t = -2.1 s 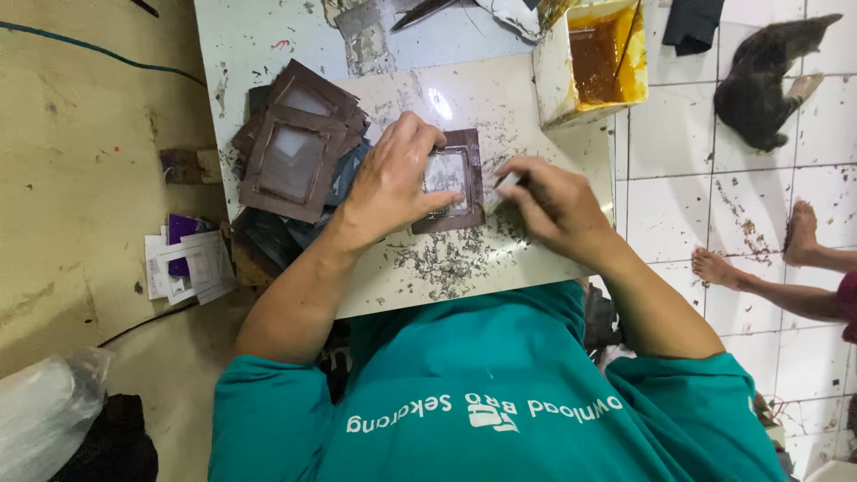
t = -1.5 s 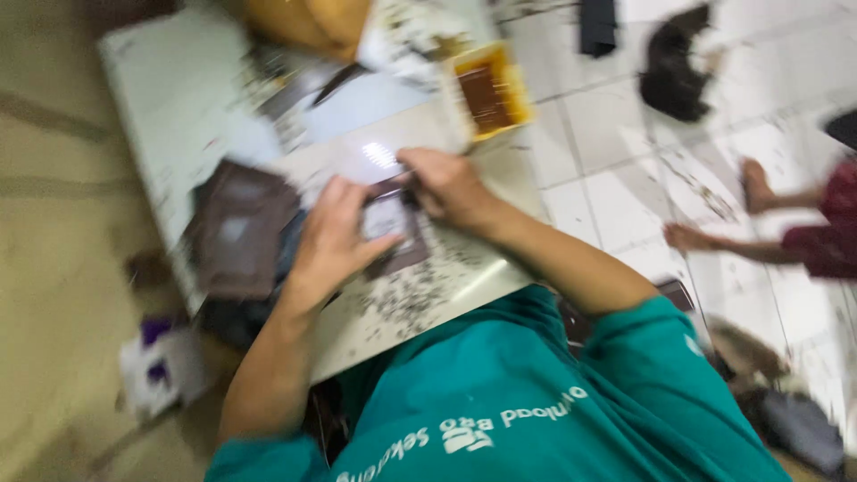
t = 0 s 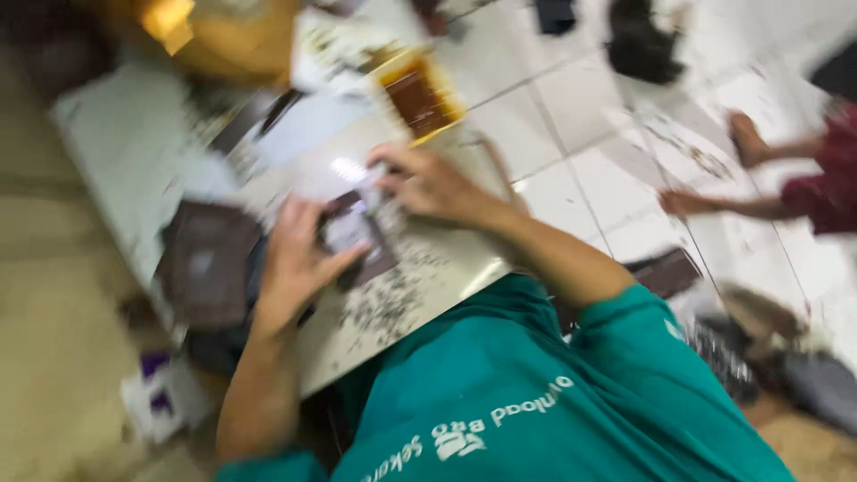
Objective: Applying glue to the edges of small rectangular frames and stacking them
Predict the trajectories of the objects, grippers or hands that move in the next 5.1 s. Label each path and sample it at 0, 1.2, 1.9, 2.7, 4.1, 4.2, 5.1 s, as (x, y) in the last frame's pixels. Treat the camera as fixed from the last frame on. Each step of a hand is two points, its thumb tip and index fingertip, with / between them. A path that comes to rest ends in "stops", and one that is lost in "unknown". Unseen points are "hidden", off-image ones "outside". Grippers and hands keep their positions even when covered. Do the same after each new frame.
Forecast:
white glue applicator stick: (379, 174) (374, 182) (372, 226) (375, 234) (401, 222) (384, 237) (347, 175)
brown frame with clear window: (354, 237) (359, 226) (360, 225) (360, 224) (361, 224) (361, 224) (333, 237)
left hand: (368, 250)/(334, 211) (360, 244)/(329, 203) (368, 240)/(329, 201) (367, 241)/(329, 202) (370, 239)/(328, 201) (370, 238)/(330, 201) (304, 227)/(294, 204)
right hand: (380, 186)/(366, 164) (375, 182)/(367, 172) (368, 232)/(365, 217) (371, 235)/(368, 228) (402, 226)/(397, 213) (380, 239)/(376, 227) (353, 169)/(358, 155)

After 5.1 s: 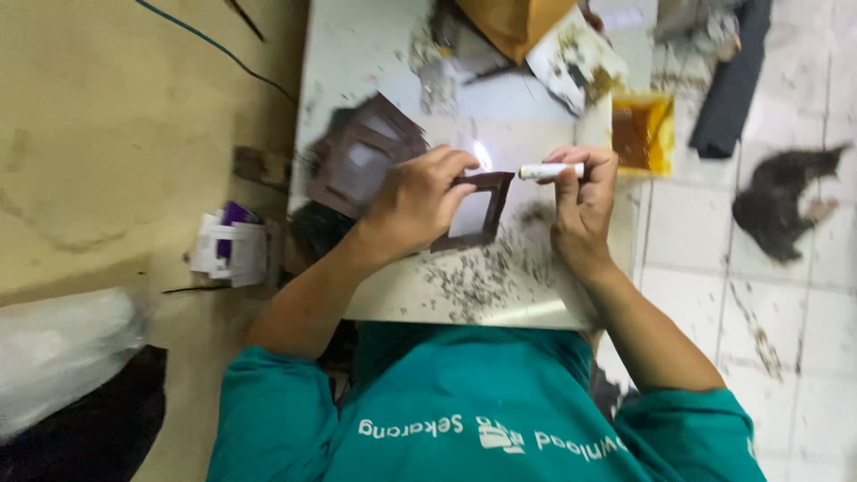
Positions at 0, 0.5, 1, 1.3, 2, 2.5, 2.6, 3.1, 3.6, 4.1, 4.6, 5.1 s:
white glue applicator stick: (552, 171) (488, 165) (487, 155) (485, 157) (490, 160) (489, 205) (496, 227) (558, 226) (559, 233) (582, 215) (563, 232) (697, 167)
brown frame with clear window: (471, 212) outside outside outside outside stops
brown frame with clear window: (359, 163) (359, 163) (359, 163) (359, 163) (359, 163) (376, 168) (376, 173) (407, 200) (511, 240) (504, 241) (491, 233) (490, 229)
left hand: (472, 190)/(479, 166) outside outside outside outside (384, 156)/(349, 144) (385, 158)/(350, 138) (406, 163)/(391, 141) (473, 173)/(487, 183) (501, 225)/(509, 194) (508, 231)/(490, 197) (496, 184)/(497, 185)
right hand: (569, 170)/(568, 161) (500, 161)/(495, 153) (498, 150)/(496, 144) (498, 152)/(493, 147) (501, 155)/(495, 150) (495, 203)/(495, 198) (499, 224)/(497, 218) (572, 221)/(566, 212) (581, 223)/(570, 216) (606, 207)/(598, 200) (587, 220)/(579, 219) (705, 158)/(714, 152)

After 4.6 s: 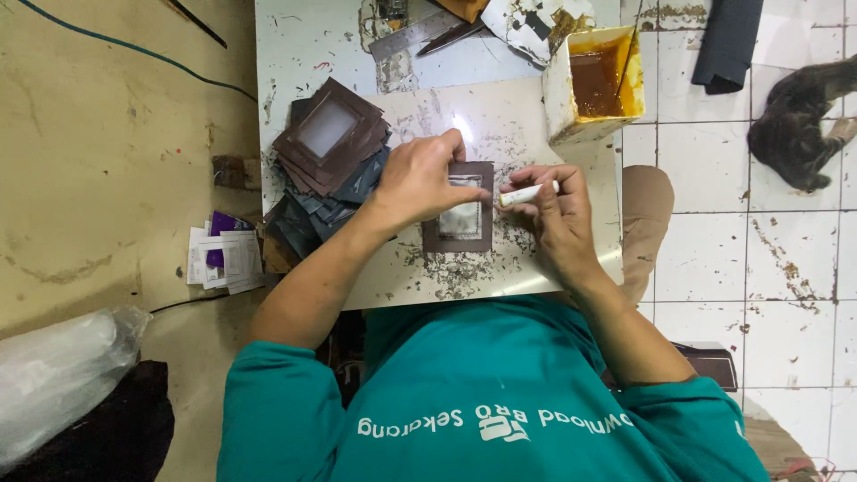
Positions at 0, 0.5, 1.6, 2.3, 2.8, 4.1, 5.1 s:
white glue applicator stick: (528, 194) (657, 101) (635, 64) (517, 160) (487, 152) (488, 159) (488, 221)
left hand: (478, 201)/(455, 169) (461, 154)/(463, 155) (485, 164)/(461, 146) (462, 163)/(462, 146) (462, 160)/(462, 142) (464, 168)/(463, 139) (470, 175)/(463, 139)
right hand: (549, 178)/(544, 178) (664, 90)/(673, 81) (633, 51)/(636, 41) (518, 157)/(517, 133) (487, 147)/(484, 135) (487, 155)/(486, 147) (485, 224)/(487, 213)

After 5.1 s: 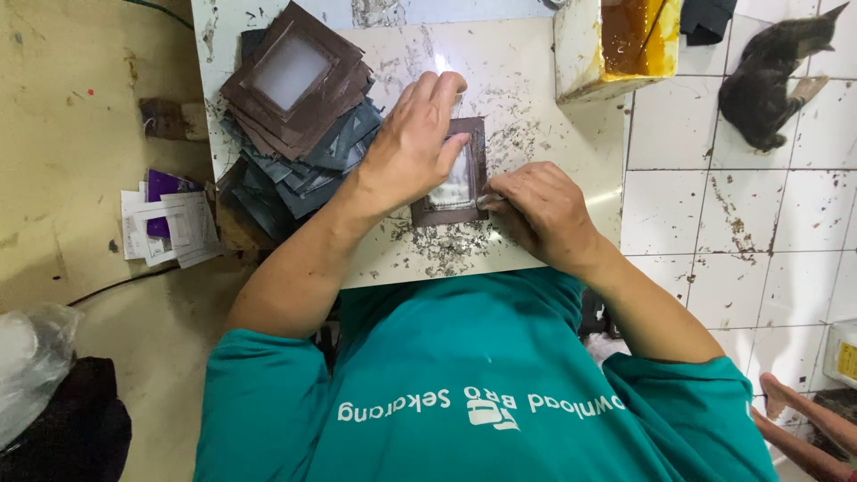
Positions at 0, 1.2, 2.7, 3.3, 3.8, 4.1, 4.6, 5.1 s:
white glue applicator stick: (494, 199) (487, 205) (522, 111) (516, 117) (516, 114) (517, 111) (515, 118) (515, 142)
brown frame with clear window: (449, 171) (447, 173) (449, 181) outside outside outside outside outside
brown frame with clear window: (291, 68) (291, 68) (291, 68) (291, 68) (291, 68) (291, 68) (291, 68) (307, 92)
left hand: (467, 140)/(462, 96) (466, 139)/(461, 97) (435, 161)/(432, 146) outside outside outside outside (305, 53)/(280, 13)
right hand: (491, 204)/(492, 190) (487, 205)/(481, 190) (540, 99)/(533, 95) (533, 111)/(526, 103) (529, 108)/(525, 101) (529, 107)/(524, 101) (528, 111)/(524, 103) (523, 138)/(522, 128)

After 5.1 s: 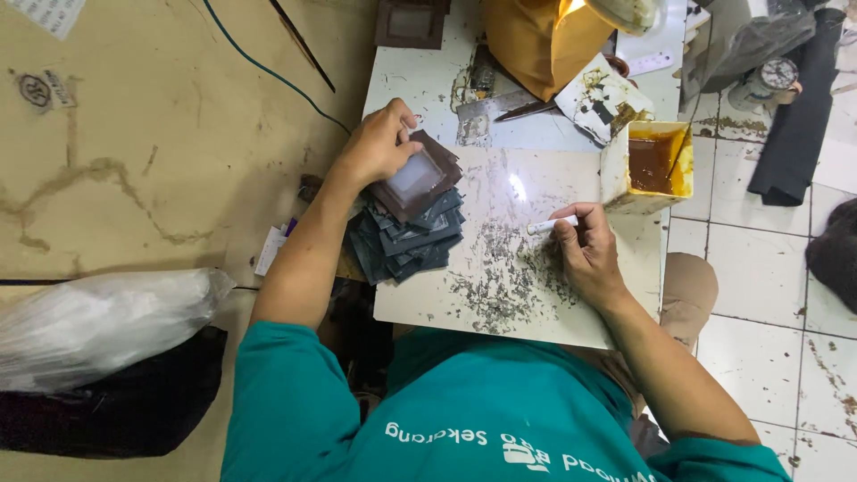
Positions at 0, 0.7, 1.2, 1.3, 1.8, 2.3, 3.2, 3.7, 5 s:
white glue applicator stick: (553, 225) (581, 247) (663, 203) (702, 167) (651, 148) (662, 150) (703, 145) (554, 204) (547, 220)
brown frame with clear window: (412, 174) (510, 226) (510, 228) (511, 228) (511, 229) (510, 232) stops
left hand: (418, 152)/(410, 128) (499, 205)/(512, 188) (509, 204)/(505, 198) (509, 203)/(507, 199) (509, 208)/(509, 189) (511, 210)/(509, 193) (517, 236)/(515, 198) (511, 235)/(513, 203) (510, 231)/(513, 201)
right hand: (559, 221)/(560, 217) (592, 242)/(592, 234) (680, 204)/(689, 190) (721, 165)/(720, 153) (651, 144)/(653, 134) (663, 144)/(661, 137) (711, 137)/(709, 122) (554, 197)/(553, 188) (549, 216)/(549, 206)

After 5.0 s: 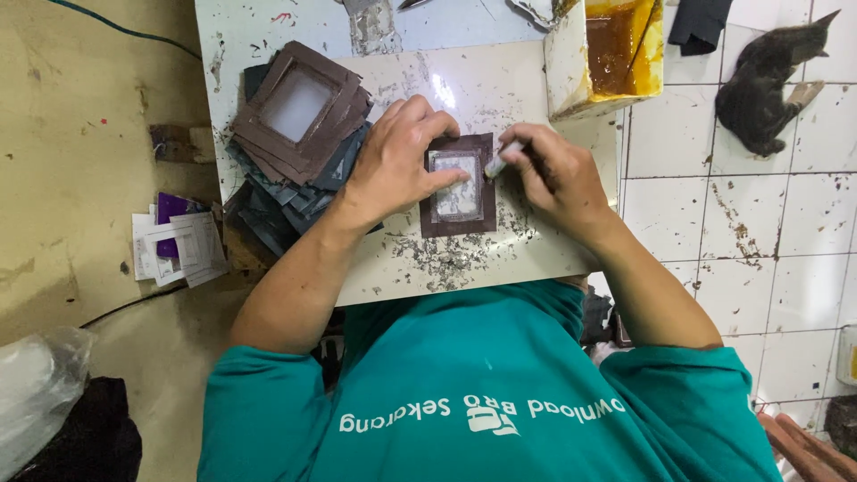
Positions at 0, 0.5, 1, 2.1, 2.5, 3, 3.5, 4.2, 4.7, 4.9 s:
white glue applicator stick: (503, 159) (498, 141) (497, 166) (503, 206) (508, 176) (498, 188) (495, 219) (498, 218) (502, 204) (522, 214)
right hand: (504, 154)/(503, 140) (498, 139)/(497, 125) (496, 161)/(493, 148) (503, 208)/(503, 189) (516, 172)/(512, 160) (506, 187)/(500, 171) (496, 220)/(491, 205) (502, 218)/(499, 202) (495, 213)/(503, 193) (523, 214)/(518, 204)

